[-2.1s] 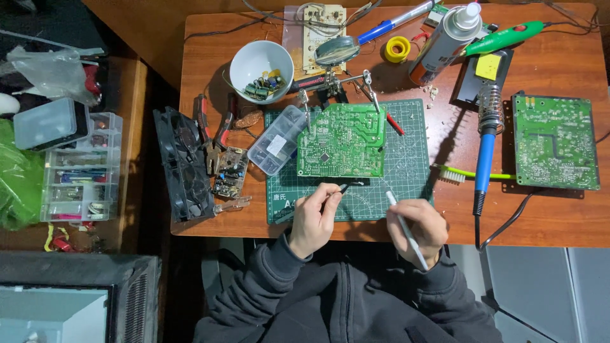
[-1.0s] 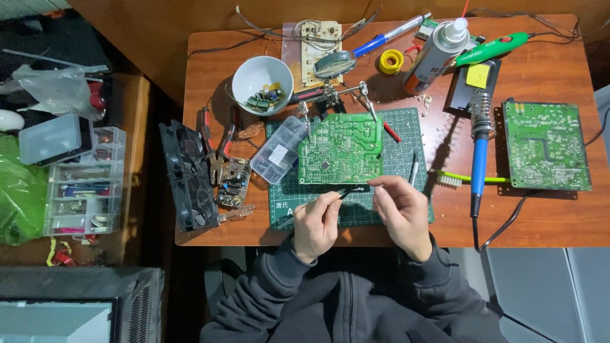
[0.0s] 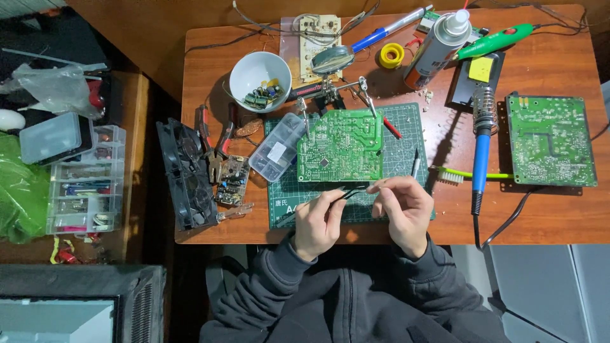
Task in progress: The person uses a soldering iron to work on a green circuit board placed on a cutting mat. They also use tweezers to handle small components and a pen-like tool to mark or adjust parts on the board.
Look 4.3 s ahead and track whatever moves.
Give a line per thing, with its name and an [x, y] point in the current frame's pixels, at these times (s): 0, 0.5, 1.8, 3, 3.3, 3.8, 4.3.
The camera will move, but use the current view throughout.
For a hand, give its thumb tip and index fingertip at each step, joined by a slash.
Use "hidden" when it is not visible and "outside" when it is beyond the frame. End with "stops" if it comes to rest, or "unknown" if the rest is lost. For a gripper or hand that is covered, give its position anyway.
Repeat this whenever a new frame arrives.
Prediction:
left hand: [342, 199]/[344, 196] [343, 200]/[345, 197] [340, 198]/[345, 196] [337, 196]/[344, 197] [336, 196]/[342, 198] [327, 196]/[334, 198] [330, 198]/[332, 196]
right hand: [384, 189]/[379, 188] [385, 190]/[381, 189] [367, 192]/[362, 188] [365, 189]/[360, 187] [365, 190]/[360, 186] [413, 188]/[420, 180] [465, 154]/[485, 129]

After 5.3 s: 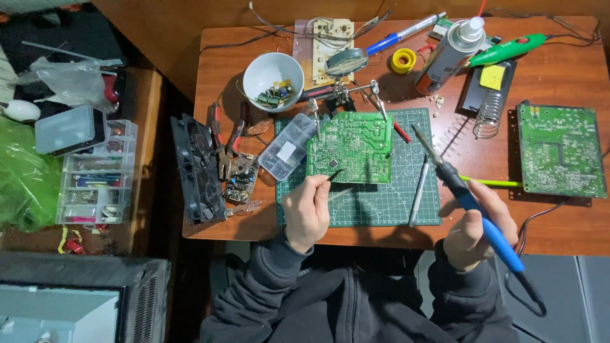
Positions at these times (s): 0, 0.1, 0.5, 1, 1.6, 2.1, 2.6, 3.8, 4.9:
black tweezers: [331, 178] [328, 166] [334, 145] [344, 151] stops
blue soldering iron: [469, 204] [463, 192] [473, 173] [441, 180] [434, 182] [433, 184] [427, 198] [424, 199] [427, 195]
left hand: [325, 182]/[327, 179] [323, 173]/[324, 169] [330, 148]/[333, 150] [341, 154]/[341, 159] [345, 154]/[343, 162] stops
right hand: [471, 210]/[464, 180] [467, 202]/[454, 169] [461, 159]/[460, 151] [425, 169]/[424, 163] [422, 169]/[421, 164] [421, 172]/[419, 168] [410, 183]/[414, 187] [406, 184]/[411, 187] [412, 179]/[417, 188]

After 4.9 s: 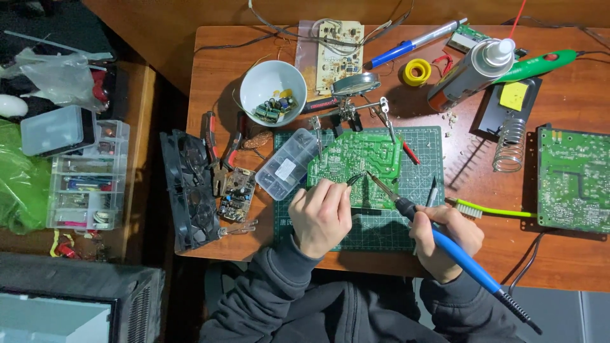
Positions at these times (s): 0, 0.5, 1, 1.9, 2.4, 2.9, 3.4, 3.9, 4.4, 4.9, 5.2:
black tweezers: [349, 183] [349, 182] [347, 181] [346, 181] [347, 180] [347, 182] [337, 184] [335, 188] stops
left hand: [346, 186]/[344, 194] [348, 186]/[347, 189] [346, 186]/[345, 189] [347, 185]/[345, 185] [348, 186]/[346, 183] [348, 187]/[347, 183] [335, 188]/[332, 184] stops
right hand: [420, 214]/[424, 222] [417, 209]/[416, 213] [417, 209]/[416, 213] [415, 211]/[416, 211] [414, 213]/[413, 211] [416, 213]/[414, 209] [414, 218]/[417, 218] stops

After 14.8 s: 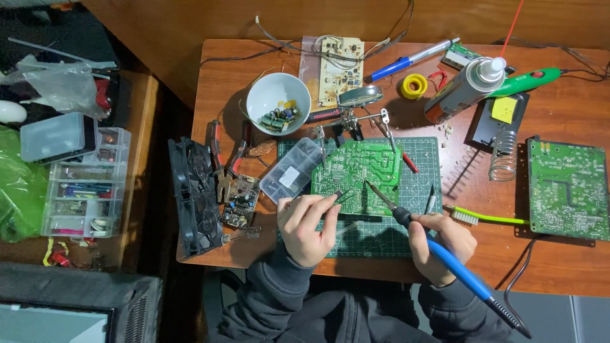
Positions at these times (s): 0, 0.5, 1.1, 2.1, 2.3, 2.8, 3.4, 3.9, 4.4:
black tweezers: [338, 198] [338, 198] [339, 198] [339, 198] [340, 200] [373, 238] stops
blue soldering iron: [432, 246] [434, 246] [432, 246] [435, 246] [445, 252] [470, 265] [459, 262] stops
left hand: [336, 202]/[337, 197] [337, 203]/[337, 198] [337, 203]/[337, 198] [335, 203]/[336, 199] [337, 206]/[338, 202] [374, 240]/[376, 237] [381, 238]/[385, 230] [376, 238]/[385, 227] [374, 239]/[387, 229]
right hand: [414, 223]/[416, 221] [417, 222]/[419, 219] [413, 224]/[417, 222] [418, 224]/[419, 219] [433, 230]/[431, 224] [466, 246]/[459, 238] [456, 242]/[451, 238] stops

